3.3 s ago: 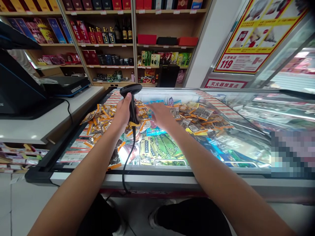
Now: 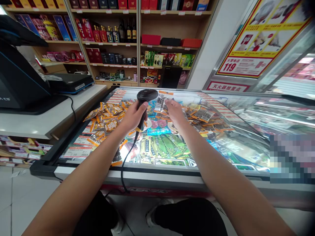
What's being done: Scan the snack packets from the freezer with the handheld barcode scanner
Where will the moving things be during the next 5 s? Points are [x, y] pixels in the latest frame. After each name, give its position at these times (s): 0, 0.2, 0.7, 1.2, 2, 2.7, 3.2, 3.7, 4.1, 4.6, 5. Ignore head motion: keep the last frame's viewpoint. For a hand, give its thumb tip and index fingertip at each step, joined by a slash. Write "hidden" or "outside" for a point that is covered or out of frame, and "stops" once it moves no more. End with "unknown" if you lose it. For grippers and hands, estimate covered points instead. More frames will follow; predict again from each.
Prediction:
black handheld barcode scanner: [144, 106] [147, 109] [146, 108] [128, 101] [141, 105] [144, 105] [127, 99] [131, 99] [145, 108] [140, 104] [129, 99]
orange-edged snack packet: hidden [163, 106] [165, 99] hidden hidden hidden hidden hidden hidden hidden hidden
orange-edged snack packet: hidden hidden hidden hidden [163, 104] [166, 101] [178, 110] [178, 110] hidden hidden hidden
orange-edged snack packet: hidden hidden hidden hidden hidden hidden hidden [148, 113] [162, 105] [170, 91] [182, 107]
left hand: [149, 101]/[145, 109] [151, 104]/[147, 113] [151, 102]/[147, 112] [127, 87]/[130, 100] [145, 94]/[143, 108] [148, 96]/[145, 109] [126, 82]/[133, 97] [129, 83]/[136, 99] [149, 99]/[146, 115] [142, 92]/[143, 106] [129, 83]/[133, 98]

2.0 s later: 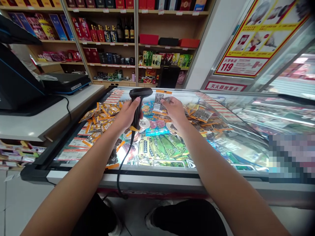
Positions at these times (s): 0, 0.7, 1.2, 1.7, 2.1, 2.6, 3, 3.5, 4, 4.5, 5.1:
black handheld barcode scanner: [138, 105] [141, 105] [124, 98] [128, 98] [143, 108] [137, 103] [126, 98] [122, 95] [128, 97] [129, 98] [138, 104]
orange-edged snack packet: [161, 104] [165, 100] [177, 110] [177, 110] hidden hidden hidden hidden hidden hidden hidden
orange-edged snack packet: hidden hidden hidden [145, 113] [161, 104] [169, 90] [180, 107] [176, 110] stops
orange-edged snack packet: hidden hidden hidden hidden hidden hidden hidden [118, 140] [122, 137] [121, 139] [155, 133]
left hand: [142, 94]/[140, 108] [145, 96]/[143, 108] [123, 81]/[130, 97] [126, 82]/[133, 98] [146, 98]/[144, 115] [139, 91]/[141, 106] [125, 82]/[130, 97] [117, 78]/[130, 90] [125, 81]/[133, 96] [129, 83]/[135, 98] [143, 93]/[141, 105]
right hand: [161, 99]/[165, 103] [166, 98]/[167, 97] [144, 112]/[143, 107] [146, 110]/[143, 113] [165, 104]/[162, 102] [170, 96]/[169, 91] [178, 105]/[186, 102] [110, 150]/[111, 137] [122, 138]/[126, 134] [126, 130]/[128, 129] [151, 138]/[153, 130]

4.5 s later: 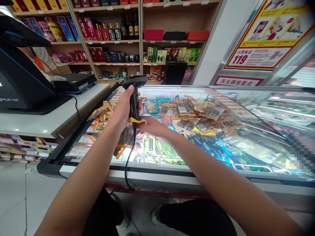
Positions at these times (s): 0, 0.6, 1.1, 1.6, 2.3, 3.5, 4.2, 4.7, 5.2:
black handheld barcode scanner: [134, 96] [144, 101] [153, 112] [156, 113] [125, 88] [157, 111] [149, 103] [133, 96] [133, 93]
orange-edged snack packet: [127, 136] [161, 131] [177, 92] [180, 90] hidden hidden hidden hidden hidden
orange-edged snack packet: [118, 151] [118, 151] [118, 151] [118, 151] [118, 143] [174, 91] [163, 103] hidden hidden
orange-edged snack packet: hidden hidden hidden hidden hidden hidden hidden [128, 135] [156, 108]
left hand: [135, 79]/[141, 95] [149, 90]/[146, 103] [160, 105]/[152, 123] [163, 107]/[154, 123] [115, 72]/[132, 87] [164, 106]/[157, 117] [153, 94]/[151, 110] [131, 79]/[138, 92] [132, 79]/[140, 95]
right hand: [132, 128]/[134, 127] [157, 136]/[159, 128] [179, 87]/[179, 92] [180, 87]/[183, 94] [112, 155]/[119, 137] [177, 94]/[165, 97] [162, 105]/[163, 103] [129, 132]/[130, 120] [156, 106]/[149, 108]

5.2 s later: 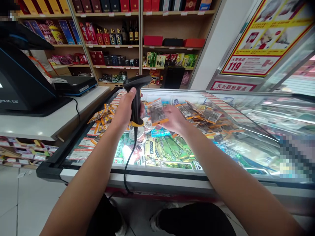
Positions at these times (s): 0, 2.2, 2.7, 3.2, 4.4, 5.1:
black handheld barcode scanner: [136, 97] [99, 119] [107, 114] [121, 106] [140, 110] [134, 105]
pale-edged snack packet: hidden [123, 114] [127, 106] [141, 100] hidden hidden
left hand: [137, 84]/[142, 99] [99, 109]/[104, 116] unknown
right hand: [157, 110]/[150, 112] [114, 116]/[119, 113] [125, 108]/[129, 107] [142, 96]/[137, 100] unknown

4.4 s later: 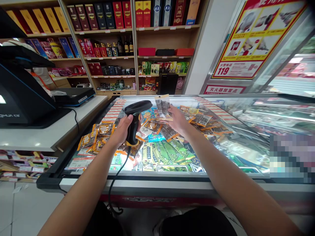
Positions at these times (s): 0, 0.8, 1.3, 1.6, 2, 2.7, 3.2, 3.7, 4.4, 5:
black handheld barcode scanner: [134, 119] [129, 114] [127, 115] [132, 119] [144, 132] [142, 129] [128, 116] [121, 112] [120, 112] [123, 112]
orange-edged snack packet: hidden [133, 147] [153, 127] [158, 120] [164, 111] [165, 110] [174, 109] hidden hidden hidden
orange-edged snack packet: hidden hidden hidden hidden hidden hidden hidden hidden [126, 142] [148, 117]
left hand: [133, 114]/[140, 122] [126, 107]/[134, 117] [125, 107]/[134, 116] [131, 112]/[138, 124] [145, 126]/[145, 140] [143, 121]/[147, 134] [128, 106]/[133, 117] [116, 99]/[125, 112] [114, 99]/[124, 111] [120, 102]/[130, 114]

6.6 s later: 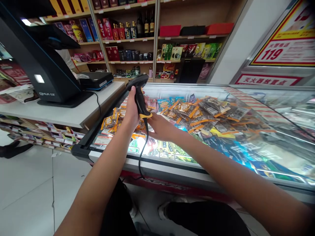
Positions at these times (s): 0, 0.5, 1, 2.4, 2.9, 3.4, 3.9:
black handheld barcode scanner: [139, 94] [143, 96] [154, 101] [144, 97] [142, 95] [148, 97] [166, 104]
orange-edged snack packet: [141, 127] [143, 128] [171, 102] hidden hidden hidden hidden
orange-edged snack packet: hidden hidden hidden hidden [141, 128] [178, 96] [184, 100]
left hand: [134, 79]/[144, 94] [137, 81]/[148, 95] [156, 90]/[157, 105] [142, 82]/[148, 99] [140, 81]/[146, 96] [149, 87]/[152, 101] [169, 108]/[162, 116]
right hand: [143, 131]/[140, 122] [145, 123]/[142, 119] [178, 89]/[173, 99] [165, 111]/[167, 108] [140, 139]/[141, 126] [174, 92]/[167, 94] [189, 86]/[170, 98]

